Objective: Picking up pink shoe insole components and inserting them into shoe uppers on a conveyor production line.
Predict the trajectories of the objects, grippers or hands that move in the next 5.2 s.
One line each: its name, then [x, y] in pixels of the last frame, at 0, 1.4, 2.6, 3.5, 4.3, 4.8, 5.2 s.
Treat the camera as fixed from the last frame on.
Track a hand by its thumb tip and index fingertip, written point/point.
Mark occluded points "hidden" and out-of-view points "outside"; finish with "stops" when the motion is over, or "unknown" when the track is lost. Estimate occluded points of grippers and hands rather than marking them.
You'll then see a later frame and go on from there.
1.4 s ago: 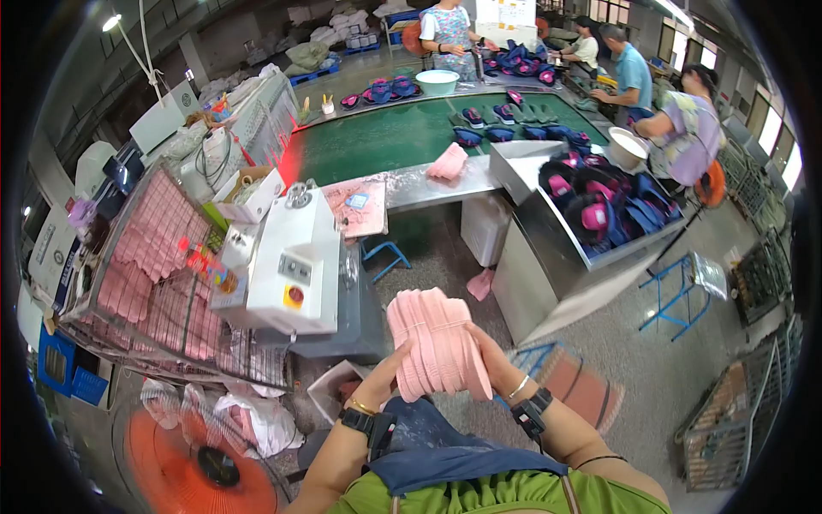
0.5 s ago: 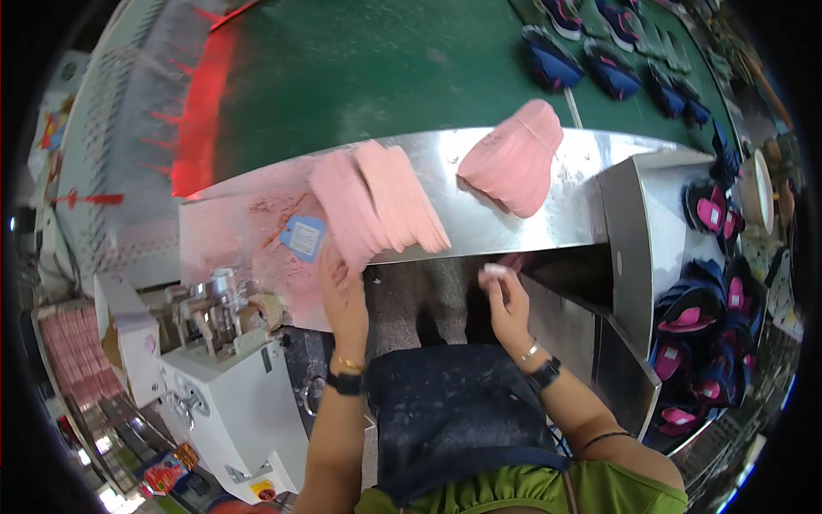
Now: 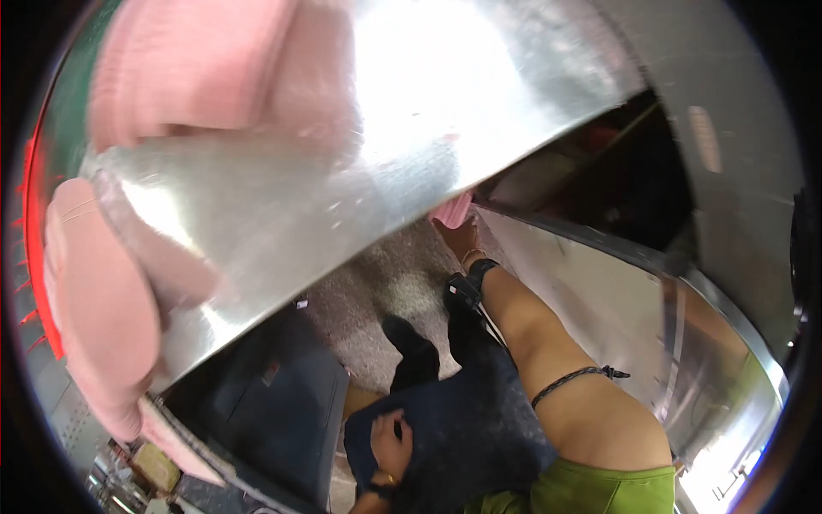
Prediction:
small bundle of pink insoles: [451, 209] [332, 281] [116, 167] [107, 188] stops
blue stool with woven seat: hidden hidden hidden [590, 402] [499, 424] [412, 404] [393, 421]
left hand: [404, 423]/[402, 415] [209, 468]/[219, 457] outside outside outside outside outside
right hand: [435, 222]/[476, 213] outside/[332, 325] [65, 371]/[75, 355] [546, 436]/[548, 430] [450, 424]/[453, 412] [427, 395]/[402, 387] [467, 428]/[467, 417]

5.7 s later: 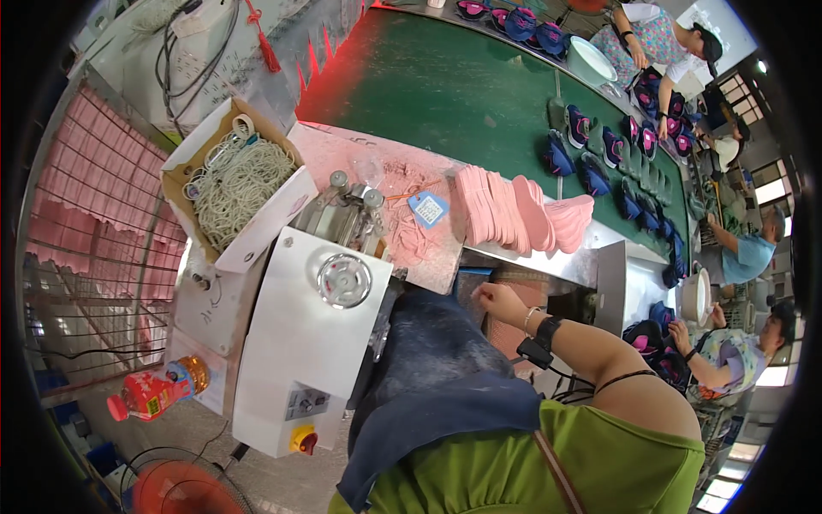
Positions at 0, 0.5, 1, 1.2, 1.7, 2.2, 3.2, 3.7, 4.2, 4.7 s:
bundle of pink insoles: [477, 204] [479, 199] [480, 200] [479, 203] [466, 210] [474, 200] [478, 212] [460, 205] [477, 250] [465, 285]
rubber band: hidden hidden hidden hidden hidden hidden hidden hidden [472, 247] [455, 278]
left hand: [343, 417]/[343, 419] [398, 416]/[399, 418] [440, 431]/[442, 431] [440, 432]/[440, 432] [418, 397]/[420, 396] [426, 362]/[425, 357] [425, 344]/[423, 339] [457, 405]/[456, 402] [483, 272]/[443, 254] [469, 271]/[434, 263]
right hand: [482, 296]/[477, 295] [487, 216]/[499, 197] [478, 204]/[497, 176] [482, 204]/[495, 182] [469, 221]/[480, 186] [471, 202]/[479, 177] [482, 222]/[482, 190] [465, 211]/[466, 175] [484, 264]/[475, 210] [494, 286]/[458, 261]

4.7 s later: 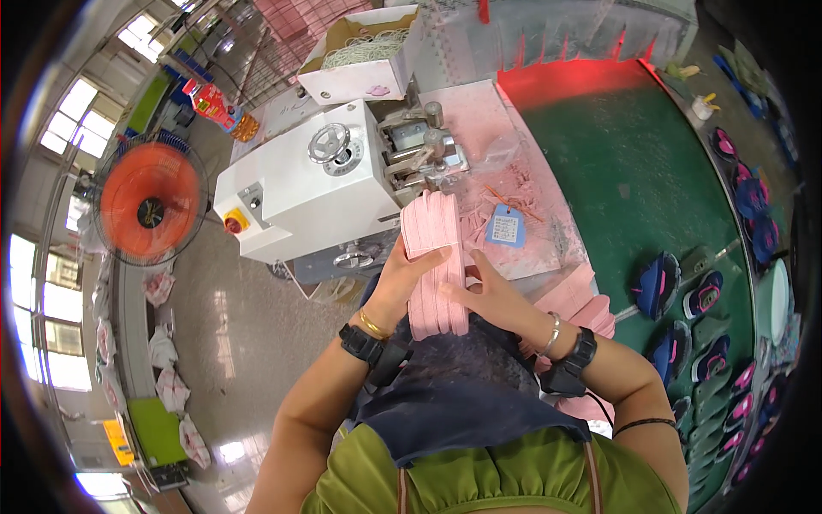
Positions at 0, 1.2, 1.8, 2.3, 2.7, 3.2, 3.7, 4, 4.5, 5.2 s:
bundle of pink insoles: [434, 263] [396, 305] [419, 305] [557, 297] [543, 293] [402, 305] [419, 316] [438, 316] [417, 324] [412, 328]
rubber band: [434, 249] [397, 288] [382, 279] hidden hidden hidden hidden hidden hidden hidden
pink insole: hidden hidden hidden hidden hidden hidden hidden hidden [506, 259] [514, 293]
left hand: [443, 250]/[437, 225] [365, 303]/[358, 295] [369, 283]/[384, 292] [422, 43]/[426, 46] [310, 40]/[307, 42] [392, 310]/[423, 281] [418, 301]/[428, 288] [441, 305]/[450, 296] [422, 307]/[435, 301] [415, 313]/[431, 303]
right hand: [447, 288]/[462, 253] [426, 296]/[407, 294] [447, 286]/[439, 282] [582, 283]/[546, 279] [576, 296]/[546, 289] [417, 296]/[418, 289] [413, 325]/[446, 298] [437, 333]/[466, 298] [497, 293]/[535, 255] [439, 320]/[451, 295]

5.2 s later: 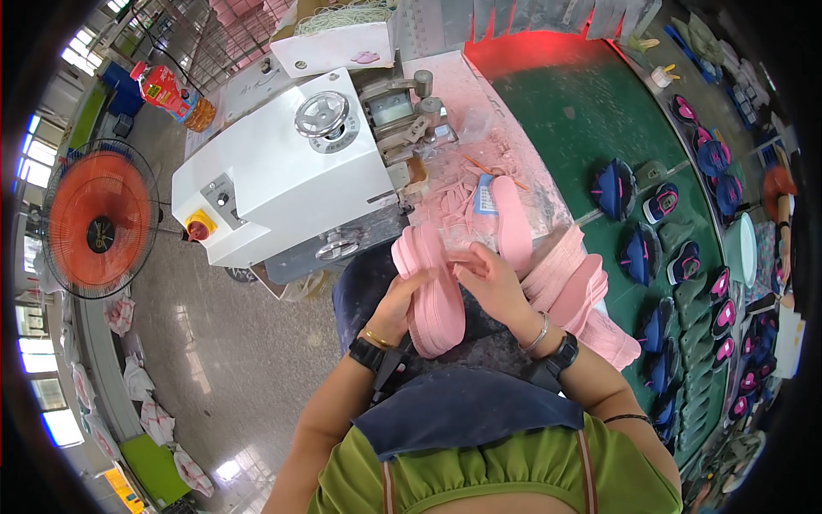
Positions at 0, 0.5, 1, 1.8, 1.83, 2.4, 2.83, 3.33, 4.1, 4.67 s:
bundle of pink insoles: [428, 289] [423, 292] [407, 310] [377, 313] [386, 309] [417, 294] [437, 275] [434, 275] [440, 283] [417, 329]
pink insole: hidden [455, 270] [458, 136] [530, 88] [563, 99] [671, 173] [671, 167] [670, 159] [684, 156] [684, 156]
left hand: [430, 272]/[439, 261] [432, 269]/[438, 258] [405, 300]/[416, 290] [373, 301]/[392, 295] [375, 299]/[394, 294] [409, 282]/[423, 290] [431, 267]/[433, 278] [428, 266]/[431, 277] [437, 267]/[452, 266] [414, 321]/[431, 307]
right hand: [456, 273]/[458, 248] [459, 268]/[458, 256] [458, 147]/[465, 141] [512, 101]/[499, 105] [529, 109]/[520, 112] [643, 181]/[655, 183] [642, 172]/[649, 174] [639, 164]/[645, 163] [477, 268]/[480, 270] [471, 158]/[482, 147]

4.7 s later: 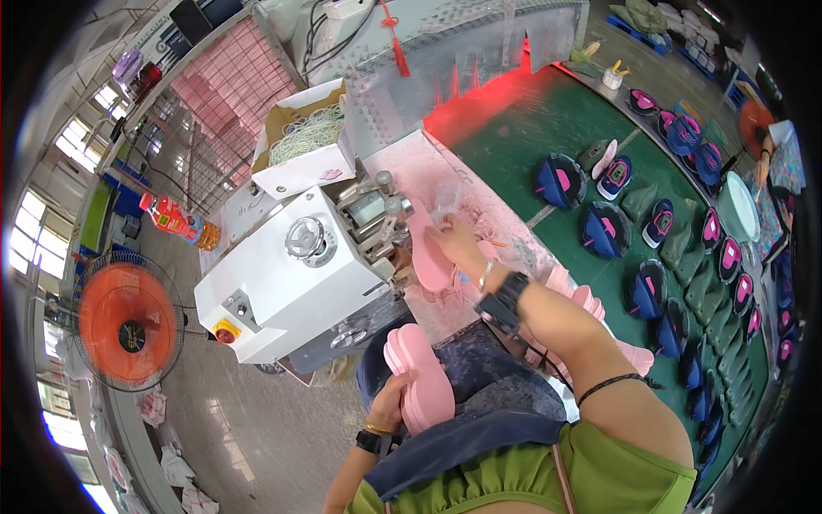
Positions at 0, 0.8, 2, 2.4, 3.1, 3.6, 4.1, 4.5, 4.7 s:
bundle of pink insoles: [420, 378] [411, 374] [425, 355] [429, 346] [419, 382] [400, 387] [436, 379] [430, 373] [434, 361]
pink insole: [428, 247] [461, 165] [642, 183] stops
pink insole: hidden hidden hidden hidden [430, 214] [422, 181] [684, 230] [688, 232] [681, 224]
left hand: [415, 371]/[429, 359] [402, 372]/[419, 362] [412, 349]/[423, 352] [422, 343]/[436, 338] [414, 377]/[424, 365] [388, 383]/[398, 376] [404, 377]/[419, 373] [426, 360]/[438, 360] [427, 357]/[438, 351]
right hand: [430, 233]/[439, 220] [448, 179]/[447, 185] [626, 207]/[633, 201] [472, 310]/[476, 311] [445, 225]/[452, 217] [413, 215]/[420, 213] [624, 226]/[635, 218] [677, 242]/[681, 235] [542, 249]/[537, 256]

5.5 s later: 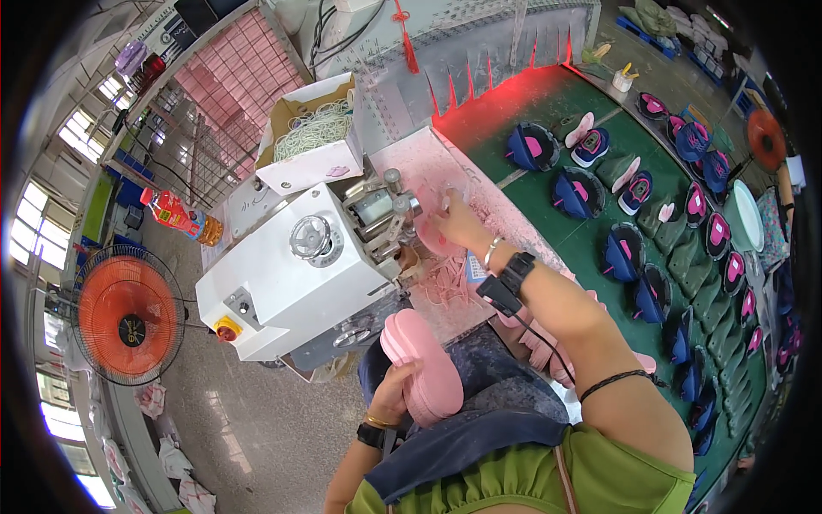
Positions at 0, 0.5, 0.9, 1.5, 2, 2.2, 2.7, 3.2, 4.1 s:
bundle of pink insoles: [423, 366] [411, 372] [406, 365] [423, 361] [437, 358] [425, 375] [418, 376] [413, 376] [437, 363]
pink insole: [432, 218] [423, 202] [563, 170] [675, 231] stops
pink insole: hidden hidden hidden hidden [468, 302] [444, 252] [440, 231] [552, 175] [687, 243]
left hand: [419, 365]/[426, 352] [407, 370]/[412, 356] [398, 363]/[404, 353] [415, 350]/[431, 348] [434, 349]/[443, 340] [420, 370]/[430, 358] [409, 372]/[419, 364] [404, 377]/[414, 369] [432, 351]/[440, 346]
right hand: [434, 220]/[447, 196] [428, 211]/[437, 213] [553, 182]/[553, 187] [641, 230]/[644, 224] [473, 282]/[477, 283] [450, 231]/[457, 229] [455, 226]/[466, 219] [547, 187]/[548, 192] [466, 329]/[468, 321]

